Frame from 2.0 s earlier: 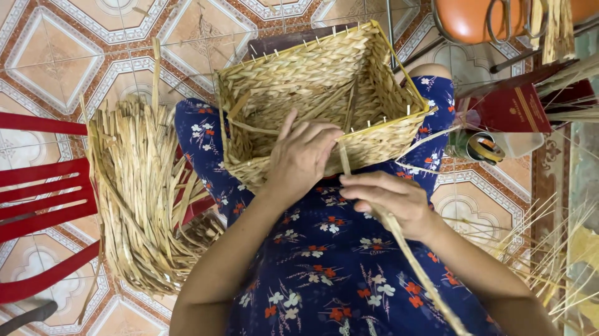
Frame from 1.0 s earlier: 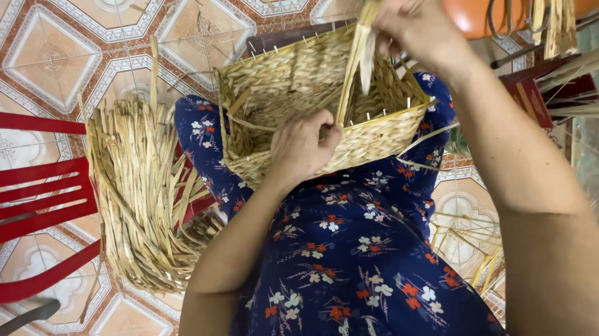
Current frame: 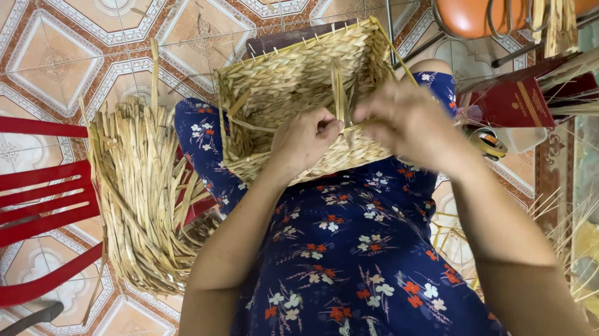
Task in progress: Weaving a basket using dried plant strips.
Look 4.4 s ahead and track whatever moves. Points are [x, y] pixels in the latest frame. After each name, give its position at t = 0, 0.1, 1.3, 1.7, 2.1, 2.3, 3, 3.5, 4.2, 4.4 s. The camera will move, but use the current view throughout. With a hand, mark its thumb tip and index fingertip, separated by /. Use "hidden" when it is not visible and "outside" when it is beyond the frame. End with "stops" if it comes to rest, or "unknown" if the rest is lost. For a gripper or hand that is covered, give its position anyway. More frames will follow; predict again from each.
flat dried plant strip: [338, 89] [338, 91] [423, 120] [381, 62] [364, 38] [366, 60] [351, 80] [337, 89] [427, 174] [389, 208]
left hand: [340, 124]/[333, 127] [340, 125]/[333, 128] [341, 137]/[337, 130] [338, 132]/[331, 129] [347, 126]/[339, 125] [357, 131]/[348, 124] [348, 136]/[336, 128] [344, 128]/[337, 126] stops
right hand: [357, 130]/[357, 114] [355, 143]/[354, 126] [389, 114]/[373, 109] unknown

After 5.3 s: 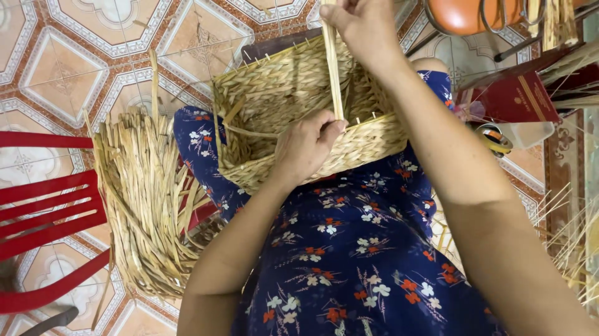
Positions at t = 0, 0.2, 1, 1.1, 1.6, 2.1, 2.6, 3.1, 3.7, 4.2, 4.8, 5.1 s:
flat dried plant strip: [331, 56] [342, 52] [344, 86] [347, 87] [344, 92] [340, 103] [392, 200] [386, 162] [340, 61] [355, 80] [351, 94] [351, 98]
left hand: [344, 124]/[336, 126] [340, 119]/[339, 121] [351, 137]/[347, 131] [354, 139]/[347, 128] [351, 139]/[332, 124] [338, 130]/[337, 131] [337, 129]/[336, 131] [345, 143]/[343, 129] [354, 137]/[342, 124] [355, 137]/[341, 130] [354, 131]/[344, 120] [355, 126]/[345, 124]
right hand: [331, 2]/[339, 7] [351, 12]/[347, 10] [348, 75]/[345, 78] [348, 77]/[345, 81] [347, 88]/[344, 92] [367, 132]/[361, 121] [404, 186]/[392, 175] [395, 167]/[383, 161] [339, 34]/[334, 11] [359, 54]/[354, 67] [352, 81]/[340, 87] [355, 90]/[343, 95]

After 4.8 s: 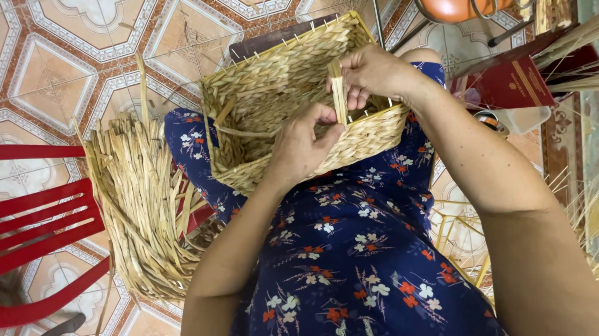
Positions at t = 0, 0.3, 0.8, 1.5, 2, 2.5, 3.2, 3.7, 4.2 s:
flat dried plant strip: [338, 91] [338, 94] [341, 100] [338, 184] [424, 119] [355, 130] [358, 59] [345, 86] [341, 93]
left hand: [343, 128]/[332, 117] [344, 124]/[334, 121] [341, 125]/[334, 131] [338, 122]/[325, 113] [337, 125]/[329, 118] [346, 134]/[342, 132] [342, 124]/[343, 117] [354, 131]/[346, 117] [355, 132]/[334, 118]
right hand: [338, 77]/[327, 83] [342, 86]/[330, 91] [346, 148]/[343, 138] [396, 143]/[390, 141] [398, 135]/[391, 135] [356, 122]/[350, 116] [368, 40]/[365, 32] [348, 68]/[346, 72] [347, 83]/[342, 84]

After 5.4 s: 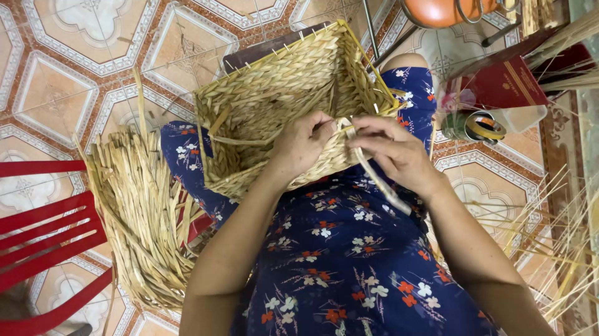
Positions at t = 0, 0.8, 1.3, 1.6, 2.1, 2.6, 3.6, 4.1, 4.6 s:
flat dried plant strip: [372, 173] [357, 159] [374, 181] [401, 143] [322, 50] [339, 81] [339, 94] [340, 93] [343, 99]
left hand: [335, 126]/[331, 126] [332, 119]/[328, 120] [334, 124]/[330, 125] [336, 137]/[334, 127] [344, 124]/[336, 120] [346, 129]/[334, 121] stops
right hand: [357, 157]/[345, 149] [355, 151]/[347, 143] [354, 157]/[353, 144] [394, 147]/[382, 146] [333, 65]/[334, 61] [341, 64]/[336, 50] [341, 73]/[336, 74] [347, 74]/[339, 73] [348, 106]/[343, 106]

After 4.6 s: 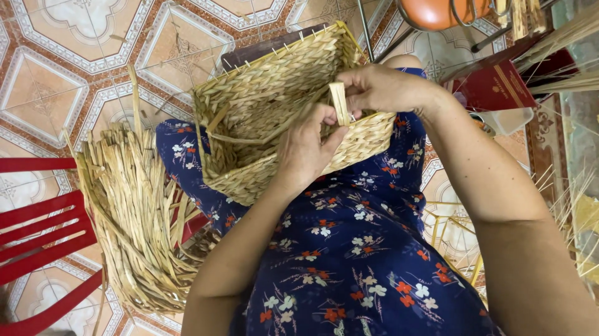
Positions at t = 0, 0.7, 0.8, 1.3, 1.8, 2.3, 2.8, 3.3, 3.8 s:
flat dried plant strip: [340, 101] [341, 102] [342, 101] [342, 105] [340, 103] [338, 103] [367, 143] [392, 128] [374, 150]
left hand: [346, 130]/[332, 118] [345, 131]/[332, 121] [345, 127]/[333, 120] [345, 137]/[331, 125] [344, 126]/[333, 132] [340, 124]/[329, 127] [341, 123]/[329, 127] [342, 127]/[330, 127] [342, 134]/[349, 120]
right hand: [345, 108]/[340, 108] [347, 121]/[342, 114] [348, 121]/[345, 116] [345, 118]/[336, 103] [354, 135]/[359, 130] [355, 137]/[361, 137] [373, 143]/[381, 142] [375, 139]/[366, 138] [366, 148]/[360, 137]

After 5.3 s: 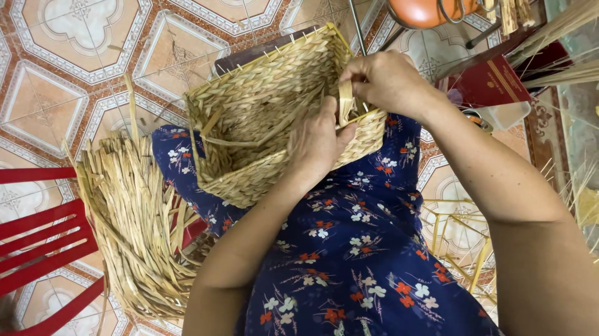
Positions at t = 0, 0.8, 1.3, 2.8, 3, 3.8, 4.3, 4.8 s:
flat dried plant strip: [345, 100] [343, 110] [350, 102] [377, 137] [375, 145] [350, 94] [352, 106] [351, 103]
left hand: [356, 126]/[333, 114] [347, 132]/[327, 113] [341, 118]/[345, 121] [345, 122]/[339, 120] [350, 119]/[345, 117] [358, 122]/[345, 117] [356, 127]/[337, 115] [356, 116]/[345, 114]
right hand: [354, 84]/[343, 77] [356, 115]/[357, 106] [366, 121]/[370, 114] [382, 140]/[376, 133] [366, 138]/[361, 129] [355, 76]/[348, 72] [354, 106]/[351, 103] [367, 107]/[346, 93]

